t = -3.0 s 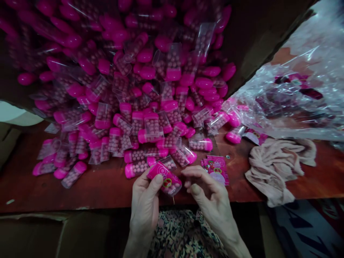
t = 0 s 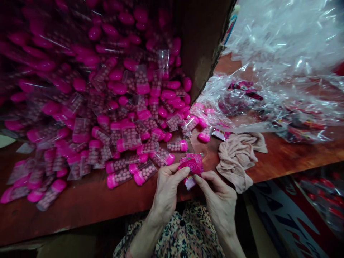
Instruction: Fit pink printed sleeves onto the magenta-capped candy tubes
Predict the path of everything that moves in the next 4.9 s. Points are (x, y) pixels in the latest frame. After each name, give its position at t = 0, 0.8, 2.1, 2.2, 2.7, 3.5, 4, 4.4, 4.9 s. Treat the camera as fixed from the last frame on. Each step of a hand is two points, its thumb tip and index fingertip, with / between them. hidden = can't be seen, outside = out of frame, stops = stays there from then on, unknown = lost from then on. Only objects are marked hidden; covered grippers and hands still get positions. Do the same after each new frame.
pink printed sleeve: (190, 168) (176, 176) (116, 183) (119, 180) (134, 169) (136, 168) (135, 168) (134, 169) (131, 171)
magenta-capped candy tube: (145, 173) (145, 173) (152, 186) (152, 187) (160, 186) (160, 181) stops
left hand: (191, 167)/(192, 165) (181, 174)/(179, 172) (113, 176)/(115, 176) (116, 172)/(118, 171) (134, 164)/(136, 166) (135, 161)/(138, 162) (135, 162)/(137, 161) (134, 162)/(135, 162) (130, 163)/(132, 165)
right hand: (194, 177)/(196, 180) (187, 182)/(187, 182) (149, 188)/(152, 179) (149, 189)/(155, 179) (158, 184)/(162, 178) (161, 181)/(162, 173) stops

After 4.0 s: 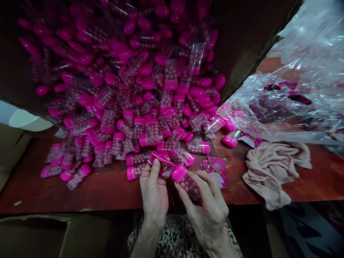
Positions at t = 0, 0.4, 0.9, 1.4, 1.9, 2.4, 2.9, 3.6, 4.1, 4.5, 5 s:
pink printed sleeve: (162, 164) (162, 165) (158, 167) (162, 171) (170, 179) (173, 177) (161, 173) (156, 178) (157, 179) (167, 180) (160, 177)
magenta-capped candy tube: (186, 181) (186, 181) (187, 180) (182, 180) (182, 179) (182, 179) (181, 178) (184, 180) (178, 176) stops
left hand: (159, 158)/(160, 158) (158, 159)/(158, 158) (154, 159)/(155, 161) (161, 163)/(160, 164) (168, 175)/(160, 168) (163, 172)/(164, 169) (151, 165)/(151, 165) (144, 168)/(142, 169) (145, 168)/(147, 172) (162, 176)/(167, 183) (148, 165)/(150, 167)
right hand: (184, 181)/(188, 173) (183, 180)/(189, 172) (183, 181)/(189, 172) (180, 182)/(181, 169) (186, 178)/(180, 179) (187, 177)/(182, 171) (187, 181)/(188, 170) (184, 189)/(189, 179) (183, 185)/(184, 171) (177, 184)/(173, 183) (183, 184)/(183, 171)

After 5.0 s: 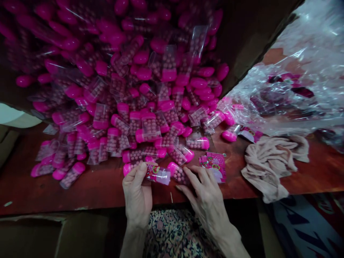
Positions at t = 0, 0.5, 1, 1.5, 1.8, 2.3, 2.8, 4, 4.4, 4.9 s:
pink printed sleeve: (158, 174) (159, 172) (163, 176) (159, 171) (161, 169) (161, 169) (157, 166) (160, 164) (165, 163) (172, 164)
magenta-capped candy tube: (178, 173) (181, 179) (180, 181) (180, 179) (180, 176) (180, 177) (178, 174) (182, 181) (185, 182) (188, 181)
left hand: (145, 163)/(147, 164) (145, 164)/(146, 163) (148, 164)/(150, 165) (156, 165)/(151, 160) (158, 164)/(153, 158) (160, 166)/(154, 158) (160, 163)/(143, 150) (172, 167)/(172, 159) (181, 172)/(183, 165) (184, 173)/(185, 176)
right hand: (182, 181)/(182, 168) (183, 188)/(187, 176) (183, 192)/(184, 175) (183, 190)/(183, 171) (185, 187)/(185, 171) (186, 184)/(186, 170) (183, 183)/(184, 170) (183, 189)/(187, 179) (184, 188)/(188, 180) (184, 188)/(191, 172)

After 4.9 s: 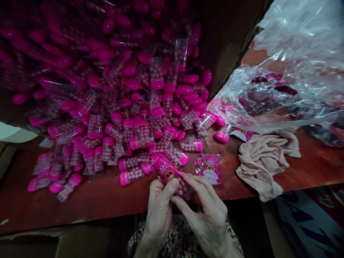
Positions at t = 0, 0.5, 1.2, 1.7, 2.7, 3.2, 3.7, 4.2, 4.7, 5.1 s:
pink printed sleeve: (166, 169) (170, 173) (171, 174) (167, 171) hidden hidden hidden hidden hidden hidden
magenta-capped candy tube: (180, 186) (176, 188) (178, 185) (171, 181) hidden hidden hidden hidden hidden hidden
beige cloth rag: (264, 158) (264, 158) (264, 158) (264, 158) (264, 158) (267, 156) (271, 149) (267, 157) stops
pink printed sleeve: (210, 169) (210, 169) (210, 169) (210, 169) (210, 169) (210, 169) (210, 169) (210, 169) (209, 163) (196, 175)
left hand: (177, 177)/(178, 181) (178, 185)/(178, 186) (178, 184)/(178, 183) (167, 175)/(174, 180) unknown
right hand: (178, 192)/(183, 176) (181, 193)/(181, 180) (185, 189)/(183, 181) (185, 187)/(180, 181) (251, 170)/(260, 162) (269, 178)/(264, 169) (277, 168)/(263, 168) (288, 168)/(286, 160) (217, 168)/(212, 164) (207, 187)/(206, 175)

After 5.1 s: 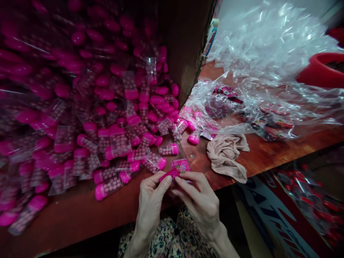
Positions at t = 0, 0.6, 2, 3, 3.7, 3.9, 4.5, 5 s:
pink printed sleeve: (170, 177) (157, 183) (124, 184) (127, 177) (130, 175) (131, 175) (134, 174) (136, 171)
magenta-capped candy tube: hidden hidden (154, 173) (154, 186) stops
left hand: (172, 175)/(176, 177) (157, 177)/(156, 177) (119, 179)/(117, 180) (126, 174)/(125, 172) (131, 175)/(129, 174) (135, 174)/(134, 172) (143, 175)/(145, 174) (144, 175)/(150, 173)
right hand: (179, 187)/(177, 176) (163, 188)/(165, 183) (155, 179)/(156, 171) (152, 195)/(154, 186) stops

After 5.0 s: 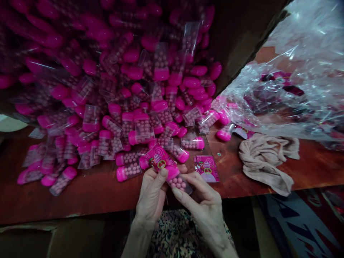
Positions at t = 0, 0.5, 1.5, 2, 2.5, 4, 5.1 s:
magenta-capped candy tube: (178, 181) (179, 183) (178, 180) (176, 179) (175, 179) (172, 180) (169, 178)
left hand: (169, 167)/(174, 166) (178, 169)/(183, 170) (169, 171)/(178, 166) (168, 172)/(176, 164) (159, 168)/(175, 164) (164, 167)/(172, 164) (168, 174)/(176, 168)
right hand: (175, 190)/(175, 179) (174, 189)/(175, 179) (175, 189)/(174, 178) (177, 187)/(174, 176) (175, 186)/(174, 176) (170, 186)/(170, 177) (178, 187)/(180, 164)

